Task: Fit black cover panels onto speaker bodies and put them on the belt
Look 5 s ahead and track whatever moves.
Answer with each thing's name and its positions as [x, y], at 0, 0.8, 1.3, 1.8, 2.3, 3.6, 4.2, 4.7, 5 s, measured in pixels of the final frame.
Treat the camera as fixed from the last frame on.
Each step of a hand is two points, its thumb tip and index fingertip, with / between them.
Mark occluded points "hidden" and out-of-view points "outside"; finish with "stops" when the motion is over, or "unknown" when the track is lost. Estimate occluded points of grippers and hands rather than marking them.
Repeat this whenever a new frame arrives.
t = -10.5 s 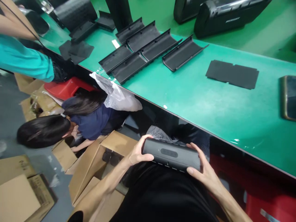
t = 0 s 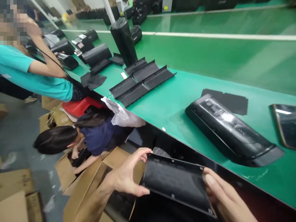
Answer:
curved black cover panel: [177, 183] [179, 182] [180, 180] [180, 179] [180, 177] [183, 171] [182, 169] [179, 173] [177, 169]
left hand: [147, 196]/[149, 151] [158, 167]/[161, 163] [160, 168]/[163, 162] [161, 172]/[163, 160] [161, 175]/[162, 159] [163, 160]/[162, 149] [162, 158]/[163, 146] [160, 161]/[162, 150] [156, 161]/[159, 145]

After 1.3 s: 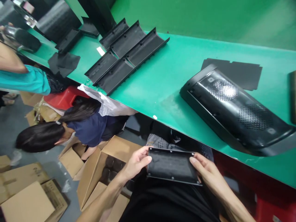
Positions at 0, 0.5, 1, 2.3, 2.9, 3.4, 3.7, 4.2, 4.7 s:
curved black cover panel: [173, 166] [173, 165] [173, 164] [175, 160] [175, 158] [172, 162] [169, 159] [171, 158] [172, 158]
left hand: [152, 157]/[156, 150] [153, 161]/[156, 148] [154, 164]/[155, 147] [154, 153]/[153, 139] [153, 151]/[153, 136] [151, 153]/[153, 139] [146, 154]/[150, 135] [151, 152]/[152, 135] [152, 153]/[153, 135]
right hand: [189, 157]/[187, 161] [190, 158]/[184, 156] [190, 159]/[185, 153] [200, 159]/[196, 147] [200, 158]/[197, 147] [196, 161]/[190, 151] [194, 160]/[189, 143] [193, 158]/[189, 144] [194, 157]/[188, 146]

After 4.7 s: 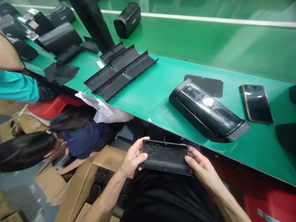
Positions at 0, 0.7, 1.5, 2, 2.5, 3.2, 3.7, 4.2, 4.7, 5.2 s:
black speaker body: [208, 111] [208, 111] [208, 111] [208, 111] [208, 111] [189, 129] [198, 129] [176, 142] stops
curved black cover panel: [166, 157] [166, 157] [167, 157] [163, 155] [146, 156] [154, 146] [159, 150] [159, 151] [160, 153] [161, 151]
left hand: [149, 153]/[148, 138] [150, 154]/[149, 140] [147, 150]/[150, 139] [148, 177]/[152, 141] [125, 154]/[141, 138] [132, 140]/[156, 124] [140, 142]/[163, 125] [157, 141]/[168, 119] [158, 141]/[164, 121] [160, 141]/[164, 125]
right hand: [185, 155]/[180, 146] [185, 155]/[180, 145] [187, 151]/[180, 147] [182, 151]/[179, 146] [247, 116]/[237, 109] [198, 123]/[191, 112] [208, 128]/[206, 110] unknown

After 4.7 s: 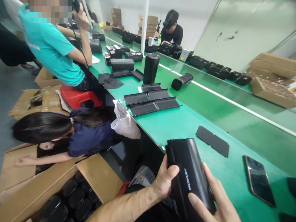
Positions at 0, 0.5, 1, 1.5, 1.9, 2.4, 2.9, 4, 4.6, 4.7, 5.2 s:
black speaker body: [190, 176] [190, 176] [191, 178] [191, 179] [189, 178] [194, 180] [199, 188] [146, 182] [162, 203] [164, 202] [164, 211]
curved black cover panel: [172, 182] [172, 181] [174, 182] [174, 184] hidden hidden hidden [147, 185] outside [161, 221] outside
left hand: [177, 168]/[180, 154] [178, 170]/[179, 157] [179, 172]/[183, 156] [179, 172]/[183, 155] [174, 161]/[172, 148] [167, 169]/[167, 136] [169, 170]/[171, 142] [134, 167]/[144, 165] [142, 208]/[148, 177] [139, 200]/[144, 175] [141, 205]/[144, 178]

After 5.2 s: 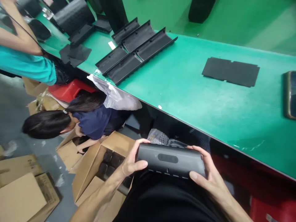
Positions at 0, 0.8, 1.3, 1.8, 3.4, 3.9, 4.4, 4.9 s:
black speaker body: [170, 160] [166, 153] [163, 154] [167, 156] outside outside outside hidden
curved black cover panel: [168, 175] [166, 156] [163, 157] [165, 172] outside outside outside hidden
curved black cover panel: [156, 45] [156, 45] [156, 45] [156, 45] [156, 45] [151, 47] [174, 111] [157, 123]
left hand: [147, 163]/[148, 141] [150, 144]/[148, 140] [149, 145]/[147, 141] [145, 159]/[140, 140] [160, 101]/[160, 92] [144, 102]/[145, 96] [151, 94]/[168, 97] [146, 124]/[149, 113]
right hand: [191, 168]/[192, 146] [182, 144]/[180, 142] [180, 145]/[179, 141] [184, 158]/[186, 141] outside [166, 43]/[164, 48] [186, 95]/[189, 100] [186, 134]/[184, 129]

